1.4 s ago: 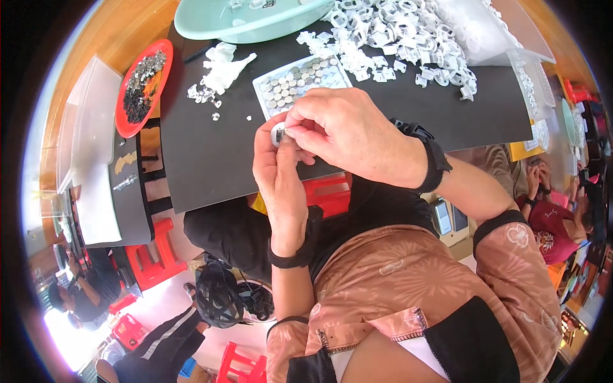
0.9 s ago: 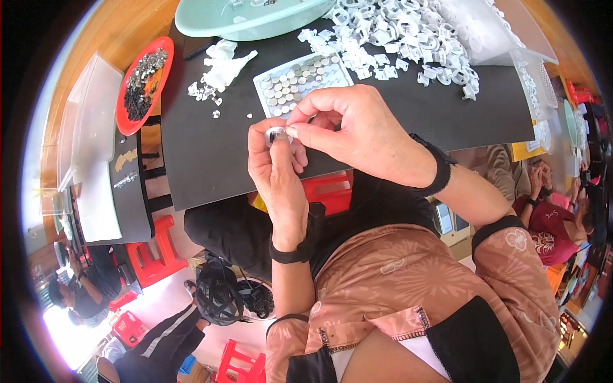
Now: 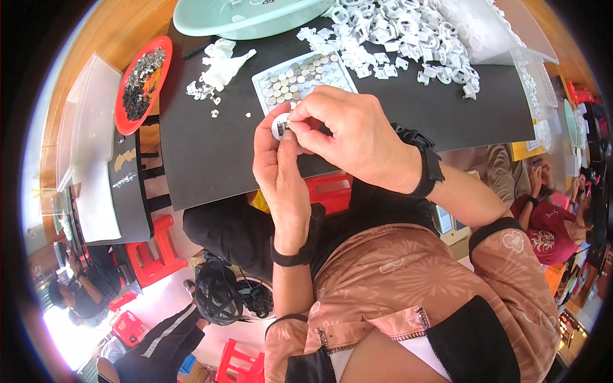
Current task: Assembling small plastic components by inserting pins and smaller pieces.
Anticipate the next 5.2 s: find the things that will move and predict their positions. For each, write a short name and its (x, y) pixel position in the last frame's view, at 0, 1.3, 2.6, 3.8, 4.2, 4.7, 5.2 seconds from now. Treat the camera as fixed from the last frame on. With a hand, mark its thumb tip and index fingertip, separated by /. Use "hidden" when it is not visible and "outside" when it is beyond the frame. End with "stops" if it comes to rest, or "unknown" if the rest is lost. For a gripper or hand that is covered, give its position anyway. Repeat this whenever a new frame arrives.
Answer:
round white plastic housing: (282, 126) (281, 130) (288, 127) (289, 127) (285, 132) (292, 135) (302, 133)
silver button battery: (287, 124) (288, 126) hidden (299, 127) (298, 125) (304, 121) (319, 118)
left hand: (285, 128)/(286, 107) (285, 131)/(286, 111) (289, 135)/(289, 109) (289, 132)/(287, 107) (290, 133)/(287, 112) (291, 130)/(294, 121) (301, 131)/(308, 129)
right hand: (300, 126)/(309, 121) (301, 133)/(305, 125) (306, 129)/(311, 127) (311, 126)/(310, 120) (310, 128)/(309, 119) (315, 125)/(316, 117) (326, 121)/(325, 114)

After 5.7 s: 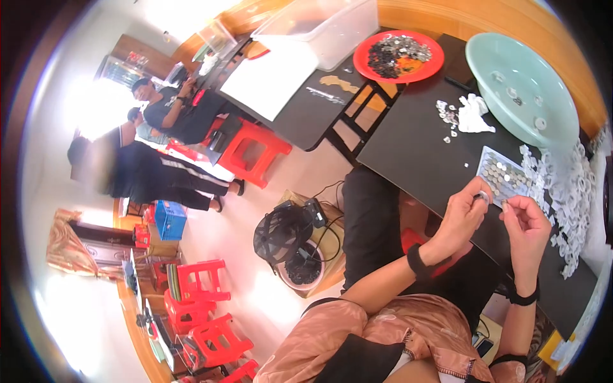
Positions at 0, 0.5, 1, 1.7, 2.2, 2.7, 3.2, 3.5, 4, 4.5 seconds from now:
silver button battery: (504, 202) (496, 201) (488, 200) (485, 201) (486, 202) (489, 200) (489, 207) (486, 206) hidden hidden
left hand: (481, 200)/(487, 202) (480, 199)/(486, 200) (479, 197)/(489, 196) (477, 199)/(486, 199) (479, 202)/(489, 191) (480, 204)/(488, 184) (485, 209)/(490, 188) (483, 206)/(491, 189) (477, 199)/(482, 186) (485, 193)/(488, 190)
right hand: (505, 208)/(507, 204) (500, 214)/(503, 209) (491, 211)/(497, 212) (489, 212)/(495, 213) (487, 212)/(494, 210) (491, 210)/(496, 205) (494, 210)/(494, 205) (497, 210)/(494, 205) (506, 226)/(505, 217) (546, 223)/(548, 216)

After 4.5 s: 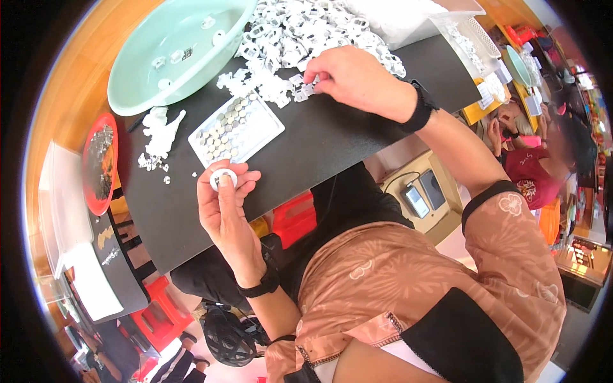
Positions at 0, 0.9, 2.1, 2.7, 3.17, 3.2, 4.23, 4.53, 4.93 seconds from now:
round white plastic housing: (223, 179) (235, 166) (233, 169) (227, 175) (232, 157) (234, 156) (243, 155) stops
small white plastic cover: hidden hidden (253, 150) (243, 154) (244, 141) (244, 140) (243, 154) (246, 155) (247, 158)
left hand: (221, 174)/(225, 162) (235, 161)/(241, 148) (244, 154)/(246, 151) (235, 160)/(240, 156) (213, 163)/(228, 136) (216, 162)/(230, 135) (231, 163)/(237, 136) stops
right hand: (319, 84)/(314, 78) (316, 86)/(319, 85) (258, 141)/(262, 137) (248, 148)/(247, 142) (253, 137)/(250, 139) (253, 137)/(249, 138) (253, 144)/(254, 139) (253, 147)/(253, 142) (258, 150)/(261, 147)

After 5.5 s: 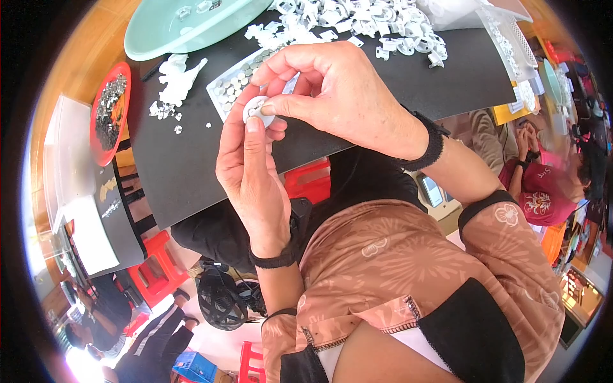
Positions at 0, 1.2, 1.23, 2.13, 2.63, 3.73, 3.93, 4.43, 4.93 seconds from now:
round white plastic housing: (258, 112) (254, 108) (253, 108) (269, 117) (266, 110) (232, 113) (235, 113) (220, 115) (219, 114)
left hand: (250, 118)/(251, 91) (254, 112)/(249, 86) (255, 113)/(249, 85) (269, 126)/(252, 94) (265, 122)/(249, 90) (218, 131)/(224, 104) (224, 125)/(223, 104) (216, 127)/(199, 117) (213, 127)/(173, 133)
right hand: (274, 105)/(267, 91) (268, 101)/(261, 98) (268, 100)/(260, 97) (277, 124)/(281, 103) (272, 123)/(277, 107) (233, 36)/(232, 56) (231, 48)/(232, 68) (238, 43)/(232, 59) (238, 89)/(236, 91)

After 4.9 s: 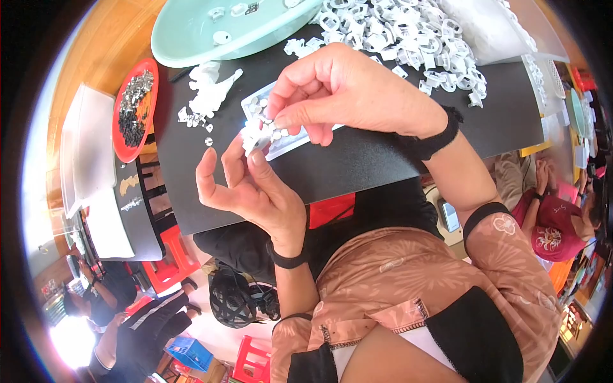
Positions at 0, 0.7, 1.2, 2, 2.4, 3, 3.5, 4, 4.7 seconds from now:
round white plastic housing: (257, 138) (261, 126) (261, 125) (284, 124) (264, 139) outside hidden hidden hidden
round white plastic housing: hidden hidden hidden hidden hidden hidden hidden (439, 82) (384, 155)
left hand: (249, 151)/(207, 153) (256, 136)/(250, 111) (259, 141)/(250, 117) (278, 136)/(269, 117) (264, 150)/(261, 130) (247, 167)/(238, 141) outside (199, 378)/(183, 380) (343, 194)/(332, 145)
right hand: (281, 122)/(277, 120) (276, 124)/(276, 114) (276, 132)/(282, 124) (298, 126)/(299, 120) (282, 145)/(282, 136) outside (349, 13)/(350, 15) (441, 71)/(437, 62) (409, 163)/(395, 164)

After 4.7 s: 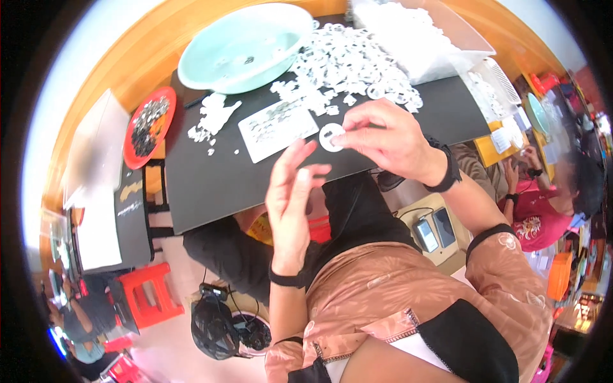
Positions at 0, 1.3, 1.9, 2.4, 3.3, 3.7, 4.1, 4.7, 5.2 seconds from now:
round white plastic housing: (332, 137) (252, 163) (254, 165) (254, 164) (253, 164) (247, 166) (245, 166) (248, 165) (249, 164)
left hand: (307, 169)/(299, 140) (249, 171)/(247, 155) (244, 172)/(243, 153) (248, 172)/(247, 153) (250, 173)/(249, 154) (240, 172)/(240, 154) (238, 173)/(237, 154) (239, 173)/(241, 155) (244, 172)/(244, 153)
right hand: (354, 145)/(340, 141) (304, 122)/(303, 120) (280, 140)/(283, 138) (260, 160)/(266, 152) (269, 166)/(253, 159) (277, 121)/(275, 122) (274, 139)/(273, 136) (259, 156)/(265, 152) (260, 164)/(258, 158)

